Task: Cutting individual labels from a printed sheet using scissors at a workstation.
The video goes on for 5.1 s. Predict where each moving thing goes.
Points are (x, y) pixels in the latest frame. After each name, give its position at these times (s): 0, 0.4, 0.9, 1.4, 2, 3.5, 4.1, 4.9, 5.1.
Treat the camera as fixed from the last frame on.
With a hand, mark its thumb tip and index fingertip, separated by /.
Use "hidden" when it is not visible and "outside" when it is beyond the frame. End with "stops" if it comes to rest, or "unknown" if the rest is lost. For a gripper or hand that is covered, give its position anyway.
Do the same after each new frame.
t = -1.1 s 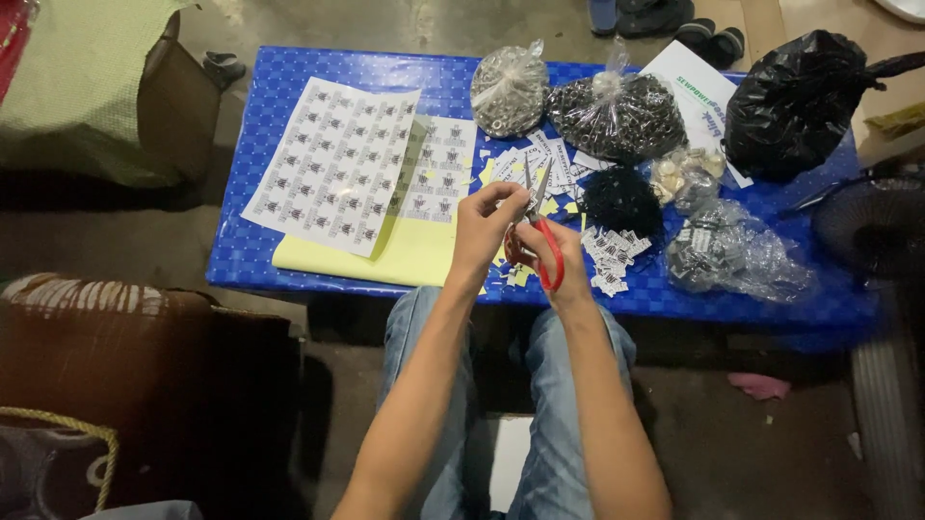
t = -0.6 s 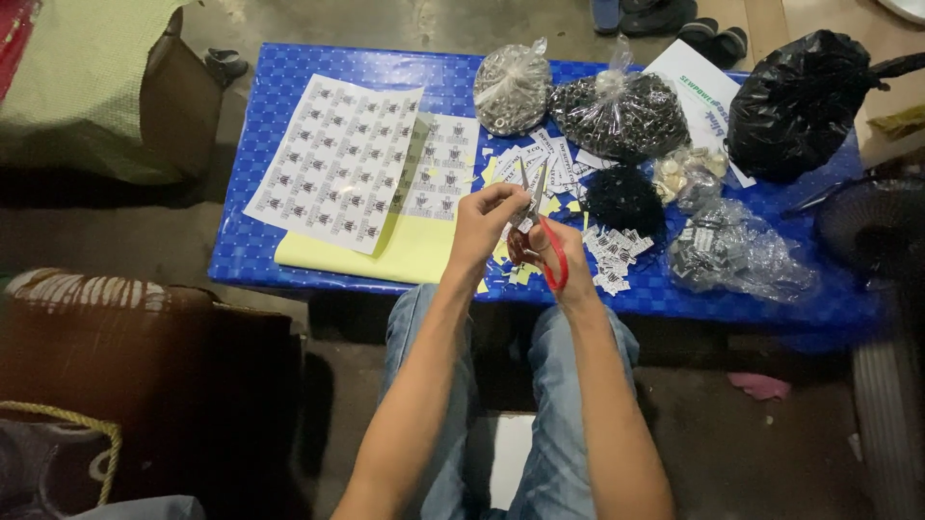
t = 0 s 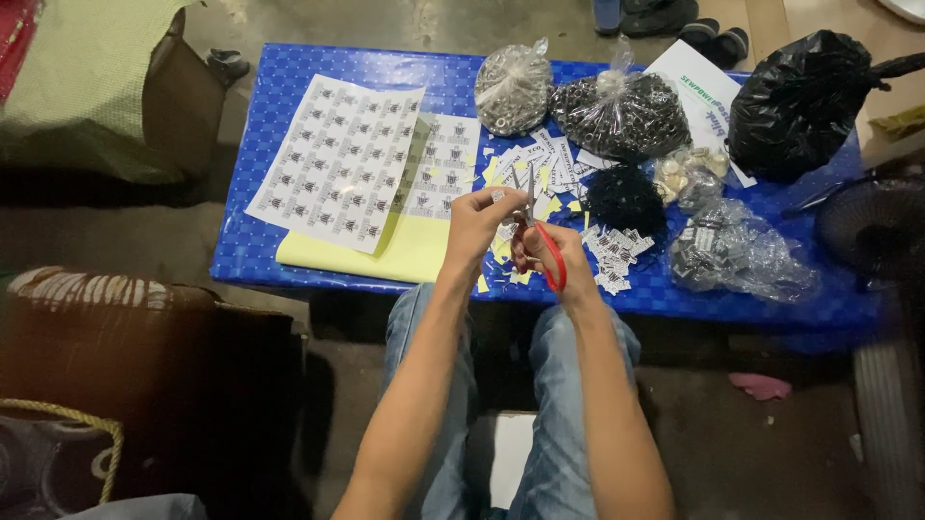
red-handled scissors: (532, 221) (536, 221) (537, 219) (532, 218) (539, 218) (540, 221) (540, 223) (566, 213) (571, 209)
small printed paper label: (523, 211) (526, 210) (524, 216) (526, 214) (533, 211) (530, 217) (528, 220) (540, 210) (546, 203)
right hand: (521, 222)/(522, 254) (528, 220)/(525, 258) (541, 213)/(522, 246) (532, 217)/(522, 249) (534, 217)/(513, 241) (525, 222)/(525, 254) (526, 227)/(526, 258) (530, 219)/(537, 219) (536, 218)/(545, 201)

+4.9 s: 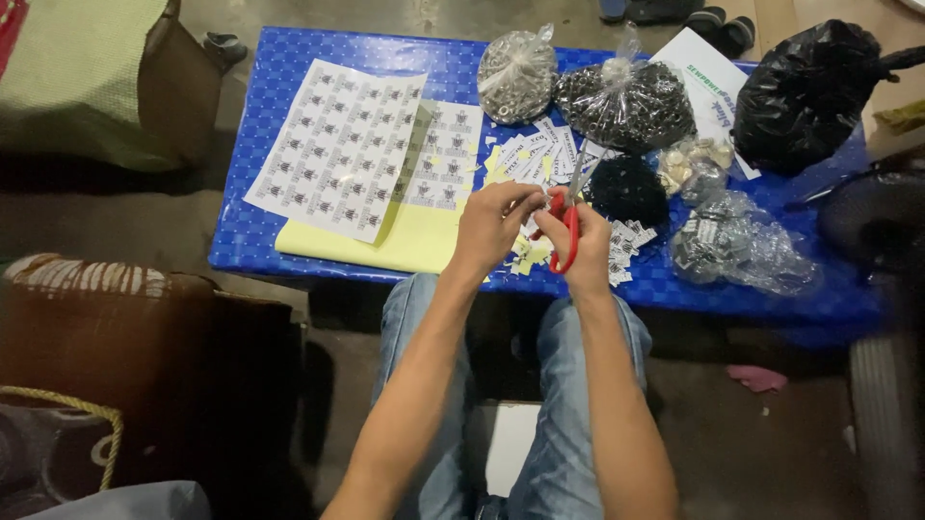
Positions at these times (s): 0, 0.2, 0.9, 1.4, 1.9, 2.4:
red-handled scissors: (569, 204) (575, 200) (588, 190) (593, 190) (592, 193) (617, 194)
right hand: (533, 210)/(540, 210) (539, 208)/(549, 192) (552, 195)/(565, 179) (557, 193)/(570, 178) (549, 199)/(567, 177) (580, 191)/(599, 179)

